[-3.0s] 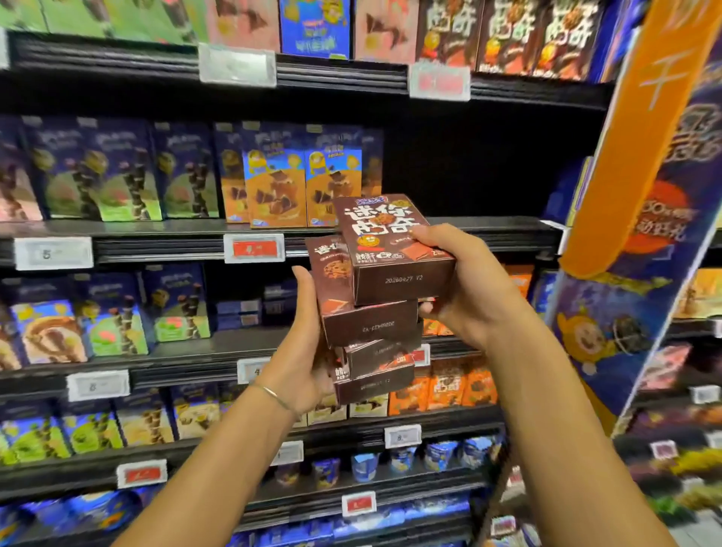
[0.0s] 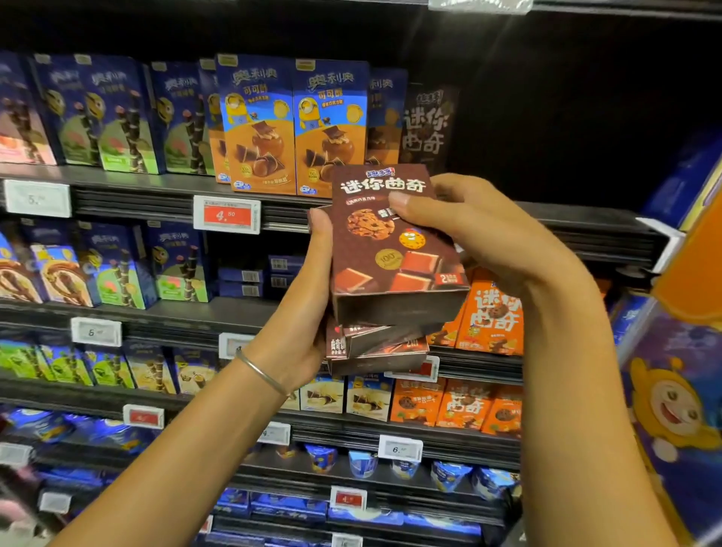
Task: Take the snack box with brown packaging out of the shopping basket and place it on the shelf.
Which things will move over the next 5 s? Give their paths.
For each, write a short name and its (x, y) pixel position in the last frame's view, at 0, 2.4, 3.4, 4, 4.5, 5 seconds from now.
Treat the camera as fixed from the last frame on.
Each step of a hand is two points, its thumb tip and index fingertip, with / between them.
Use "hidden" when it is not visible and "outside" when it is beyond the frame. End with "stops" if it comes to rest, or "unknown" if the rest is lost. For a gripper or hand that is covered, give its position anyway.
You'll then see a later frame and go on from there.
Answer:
brown cookie box with small lettering: (393, 240) (478, 142) stops
brown mini cookie box: (378, 337) (524, 124) (540, 146) stops
brown mini cookie box: (378, 360) (406, 125) (402, 129) (407, 133) (407, 136) (403, 137)
left hand: (324, 216)/(386, 235) (400, 107)/(378, 94) (398, 96)/(362, 69) (405, 100)/(371, 71) (404, 104)/(371, 75) (401, 105)/(367, 78)
right hand: (391, 201)/(396, 202) (500, 97)/(492, 105) (559, 133)/(582, 127) unknown

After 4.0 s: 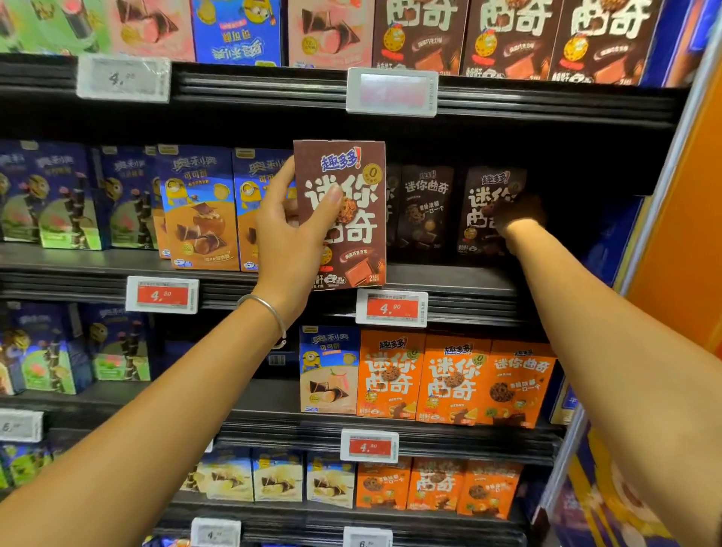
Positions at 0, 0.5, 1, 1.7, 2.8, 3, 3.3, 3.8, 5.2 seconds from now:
brown mini cookie box: (477, 213) (476, 210) (478, 211) (483, 197) (476, 208) (477, 207) (476, 208) (479, 213) hidden
brown mini cookie box: (341, 214) (342, 217) (337, 218) (412, 214) hidden hidden hidden (377, 217) hidden
left hand: (333, 187)/(304, 160) (333, 190)/(304, 163) (331, 191)/(300, 166) (412, 199)/(370, 161) unknown

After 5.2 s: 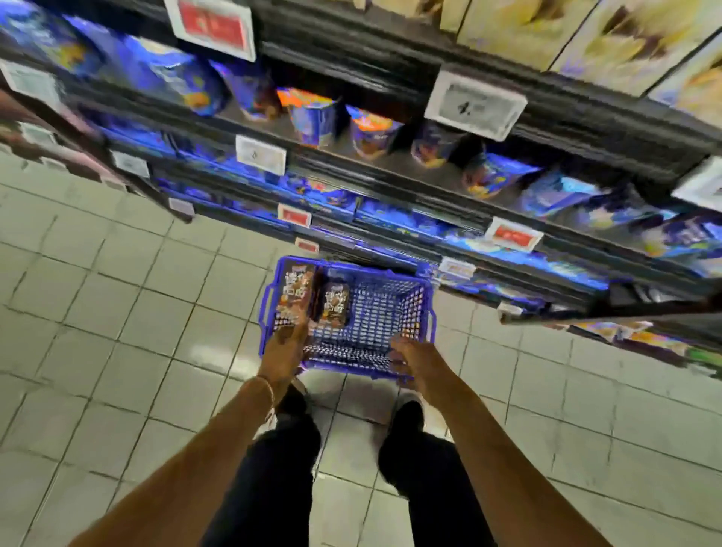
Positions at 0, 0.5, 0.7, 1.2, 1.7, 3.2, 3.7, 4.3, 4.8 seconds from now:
brown mini cookie box: (297, 288) (297, 288) (297, 288) (297, 288) (297, 288) hidden hidden hidden (360, 279)
brown mini cookie box: (334, 305) (334, 305) (333, 306) (334, 309) (348, 312) (303, 292) (304, 294) (307, 292) (308, 281)
brown mini cookie box: hidden hidden hidden hidden (350, 329) (314, 311) (315, 313) (317, 312) (310, 302)
left hand: (302, 326)/(314, 334) (336, 315)/(335, 314) (336, 305)/(337, 310) (332, 301)/(332, 305) (346, 295)/(339, 290) (305, 281)/(308, 276) (307, 283)/(310, 278) (311, 281)/(315, 276) (315, 274)/(297, 263)
right hand: (390, 339)/(391, 347) (343, 311)/(340, 316) (342, 304)/(338, 311) (335, 306)/(337, 308) (353, 307)/(347, 304) (291, 300)/(296, 297) unknown

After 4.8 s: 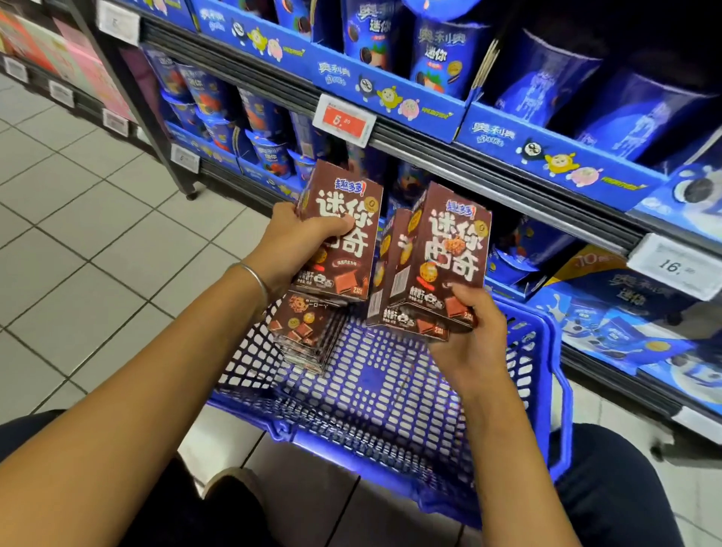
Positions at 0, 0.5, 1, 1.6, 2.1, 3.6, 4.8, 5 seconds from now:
brown mini cookie box: (448, 253) (439, 220) (411, 199) outside hidden hidden hidden hidden
brown mini cookie box: (400, 282) (395, 255) (377, 261) outside hidden hidden hidden hidden
brown mini cookie box: (338, 231) (356, 238) (350, 234) outside hidden hidden hidden hidden
left hand: (355, 225)/(323, 220) (374, 192)/(363, 231) (348, 184)/(355, 218) outside unknown
right hand: (441, 290)/(436, 278) (436, 259)/(413, 245) (417, 241)/(394, 238) unknown

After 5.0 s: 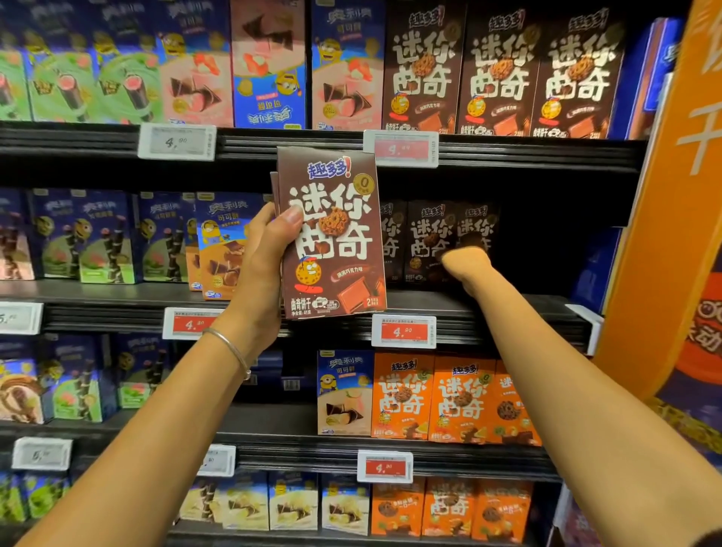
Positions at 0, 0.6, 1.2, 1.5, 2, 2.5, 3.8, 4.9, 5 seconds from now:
brown mini cookie box: (332, 232) (340, 232) (354, 237) (420, 242) (490, 247) (490, 245) stops
brown mini cookie box: (275, 214) (283, 223) (290, 246) (313, 246) (332, 241) (342, 245) (353, 247) (410, 245) (402, 245)
left hand: (302, 217)/(295, 210) (315, 218)/(301, 207) (292, 208)/(292, 209) (281, 209)/(285, 211) (300, 204)/(311, 208) (312, 207)/(318, 211) (321, 208)/(312, 209) (274, 224)/(276, 223) (274, 224)/(277, 223)
right hand: (444, 257)/(446, 261) (354, 232)/(362, 221) (350, 251)/(375, 233) (418, 253)/(433, 232) (486, 256)/(511, 248) (491, 259)/(507, 251) (372, 245)/(387, 224) (416, 245)/(436, 242) (412, 246)/(426, 249)

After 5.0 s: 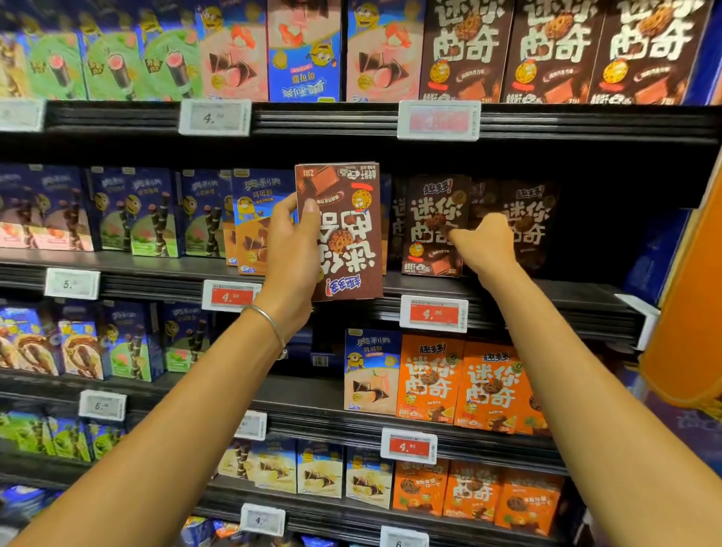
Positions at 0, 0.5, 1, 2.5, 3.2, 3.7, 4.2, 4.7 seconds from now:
brown mini cookie box: (435, 226) (419, 224) (415, 225) (415, 225) (415, 225) (415, 225) (415, 225) hidden
brown mini cookie box: (340, 231) (339, 237) (341, 236) (473, 228) (471, 228) (476, 228) (484, 239) hidden
left hand: (306, 201)/(309, 200) (307, 206)/(312, 205) (308, 206)/(315, 205) (469, 237)/(432, 216) (472, 249)/(478, 171) (504, 205)/(465, 175) (414, 262)/(403, 239) outside
right hand: (446, 227)/(461, 231) (433, 236)/(439, 242) (437, 225)/(451, 232) (497, 232)/(519, 232) (488, 247)/(511, 240) (515, 214)/(541, 218) (537, 252)/(507, 245) outside

